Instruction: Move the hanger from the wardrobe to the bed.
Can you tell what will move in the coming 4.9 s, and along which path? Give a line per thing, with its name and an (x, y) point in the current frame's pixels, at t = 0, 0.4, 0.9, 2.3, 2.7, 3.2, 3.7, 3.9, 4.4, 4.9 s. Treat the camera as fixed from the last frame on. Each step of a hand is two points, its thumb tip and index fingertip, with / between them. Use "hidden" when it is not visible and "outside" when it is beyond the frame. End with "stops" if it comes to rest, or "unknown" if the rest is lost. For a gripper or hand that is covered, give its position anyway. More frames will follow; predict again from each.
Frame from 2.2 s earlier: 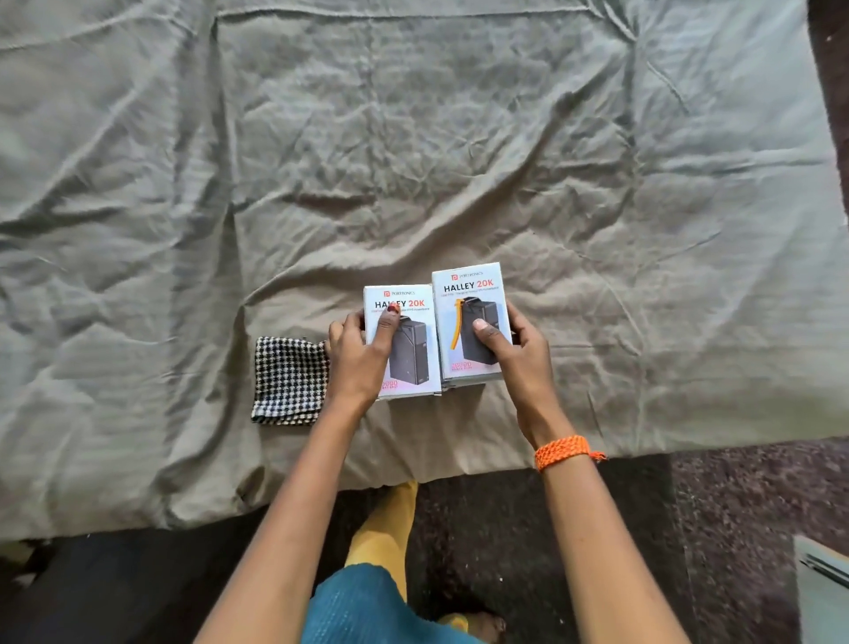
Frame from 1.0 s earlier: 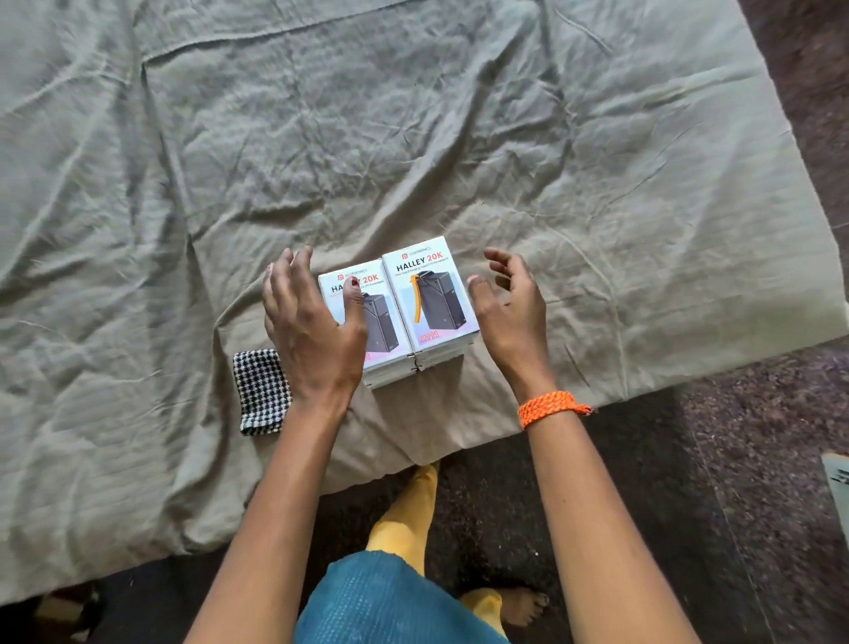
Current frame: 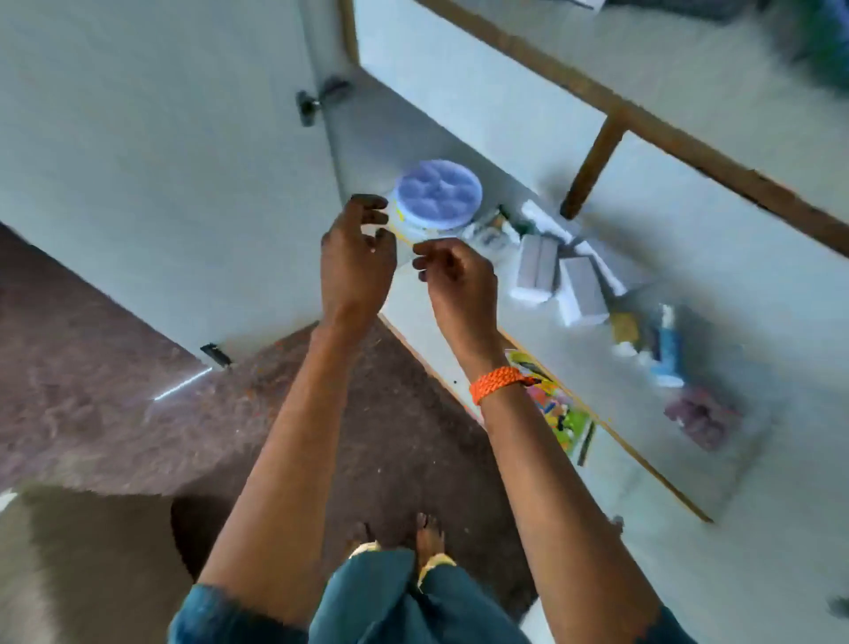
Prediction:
bunch of blue and green hangers: hidden outside outside outside (220, 213) outside outside outside outside outside
left hand: (378, 238)/(383, 209) (651, 72)/(679, 58) (788, 7)/(807, 0) (697, 30)/(725, 11) (257, 298)/(271, 272) (75, 551)/(90, 548) outside outside outside outside
right hand: (431, 261)/(413, 255) (750, 61)/(735, 36) outside (785, 29)/(770, 44) (309, 259)/(324, 271) (105, 511)/(114, 508) outside outside outside outside

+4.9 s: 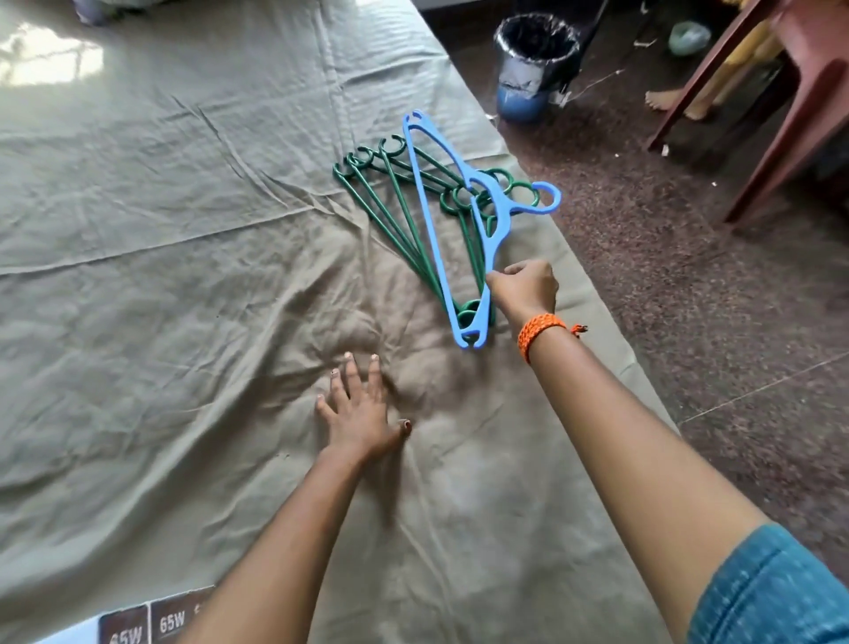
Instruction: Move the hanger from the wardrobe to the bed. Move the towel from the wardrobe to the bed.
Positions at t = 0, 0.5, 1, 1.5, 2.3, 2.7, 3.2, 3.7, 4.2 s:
bunch of blue and green hangers: (440, 219) (458, 236) stops
left hand: (413, 419)/(375, 353) outside/(636, 642) unknown
right hand: (496, 284)/(496, 290) outside unknown

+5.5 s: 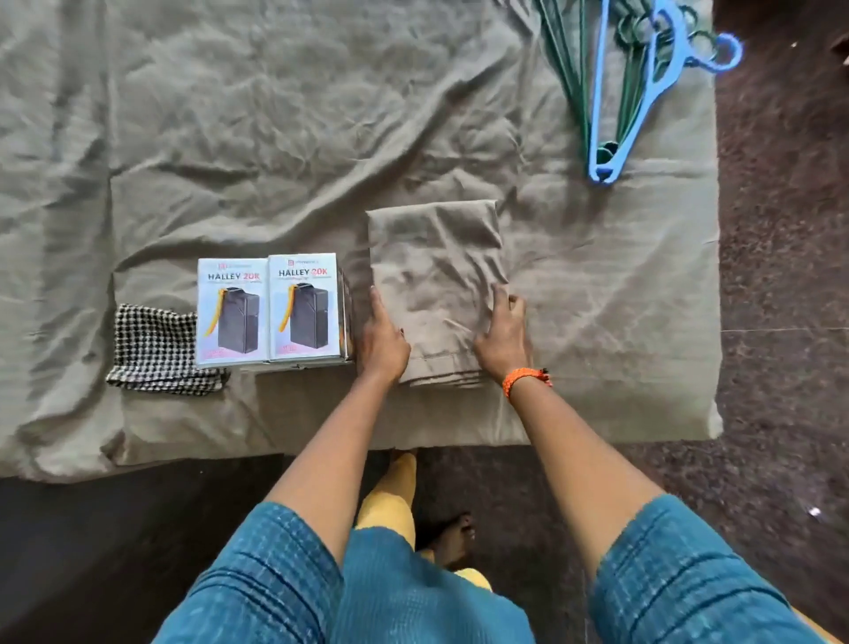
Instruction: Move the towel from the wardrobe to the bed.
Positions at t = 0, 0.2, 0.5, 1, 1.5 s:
folded brown cloth: (438, 289) (437, 298) (432, 284) (408, 238) (408, 238)
left hand: (395, 335)/(369, 286) (394, 349)/(381, 298) (399, 345)/(385, 304) (532, 473)/(553, 438) outside
right hand: (484, 334)/(493, 293) (482, 351)/(483, 317) (479, 341)/(491, 318) (577, 477)/(586, 458) outside

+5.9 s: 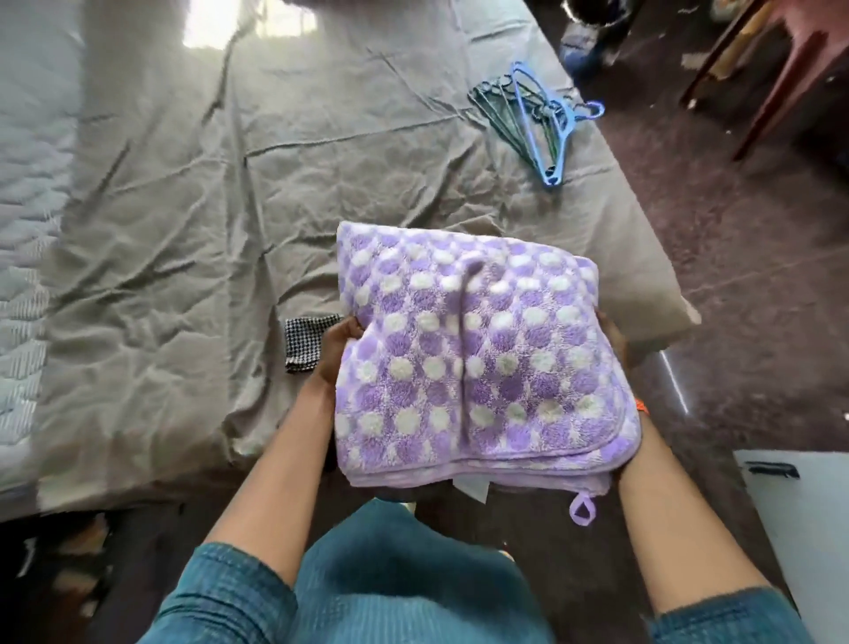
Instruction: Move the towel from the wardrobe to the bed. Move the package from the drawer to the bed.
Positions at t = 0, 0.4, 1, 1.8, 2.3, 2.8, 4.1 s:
folded purple dotted and gray towels: (478, 356) (423, 153) (405, 139) (403, 144) (403, 144) hidden hidden
left hand: (366, 310)/(373, 312) (310, 142)/(318, 132) (391, 163)/(373, 144) (428, 196)/(419, 177) (555, 278)/(567, 267) outside unknown

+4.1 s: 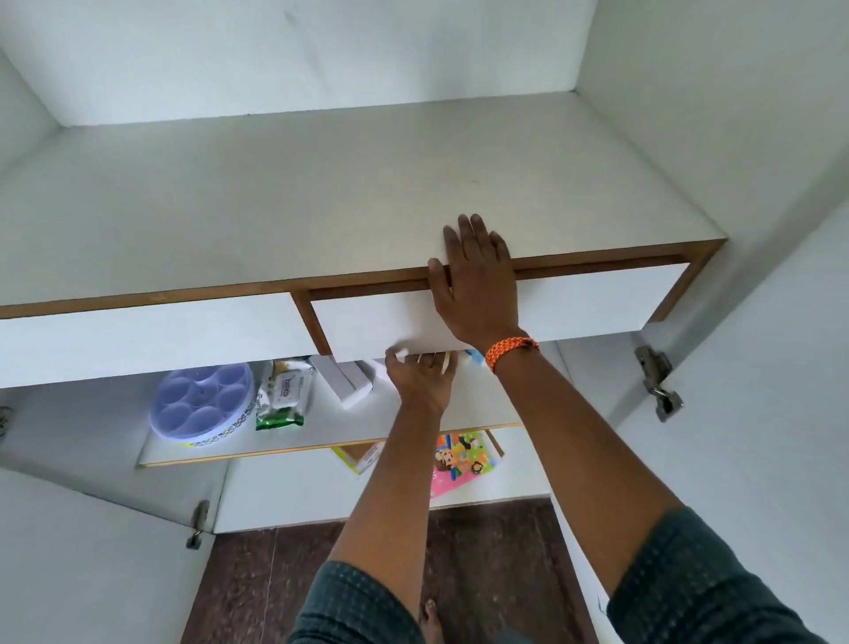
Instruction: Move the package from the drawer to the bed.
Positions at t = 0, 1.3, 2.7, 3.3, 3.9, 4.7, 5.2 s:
white drawer with wood trim: (497, 312) (511, 456) (511, 456) (511, 456) (511, 456) (557, 530) (543, 494)
white and yellow Blinkit package: hidden (585, 511) (591, 488) (477, 214) (479, 182) (485, 190) (485, 190)
left hand: (402, 343)/(426, 334) (475, 535)/(445, 536) (474, 442)/(494, 414) (336, 214)/(348, 212) (399, 219)/(394, 203) outside (560, 615)/(529, 602)
right hand: (438, 261)/(453, 232) (570, 548)/(581, 561) (752, 482)/(710, 451) (527, 224)/(541, 205) (503, 201)/(499, 196) outside outside

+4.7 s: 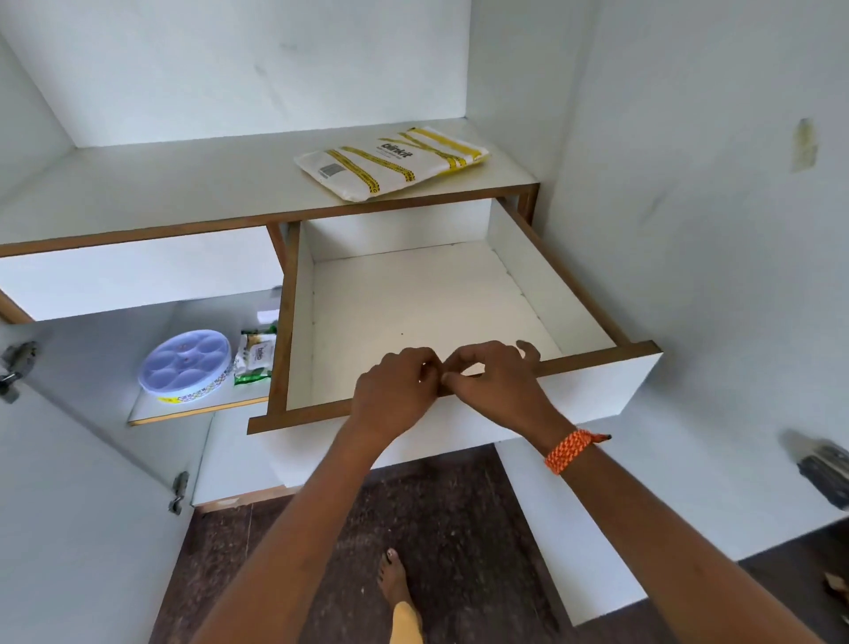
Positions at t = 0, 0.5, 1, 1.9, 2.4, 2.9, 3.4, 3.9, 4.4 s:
white drawer with wood trim: (444, 345) (437, 329) (427, 291) (406, 242) (411, 234) stops
white and yellow Blinkit package: (391, 162) (391, 162) (391, 162) (391, 162) (393, 160) (383, 166) (374, 93) (375, 63) (334, 152)
left hand: (432, 365)/(437, 371) (420, 321)/(412, 340) (409, 251)/(399, 233) (338, 190)/(331, 207) (343, 140)/(333, 141) (329, 138)/(315, 155) (325, 75)/(331, 103) (357, 101)/(350, 105) (305, 187)/(301, 185)
right hand: (440, 371)/(436, 377) (436, 337)/(442, 354) (423, 276)/(442, 217) (417, 218)/(441, 198) (425, 160)/(443, 177) (421, 142)/(432, 151) (406, 85)/(411, 72) (406, 102)/(411, 98) (368, 166)/(367, 158)

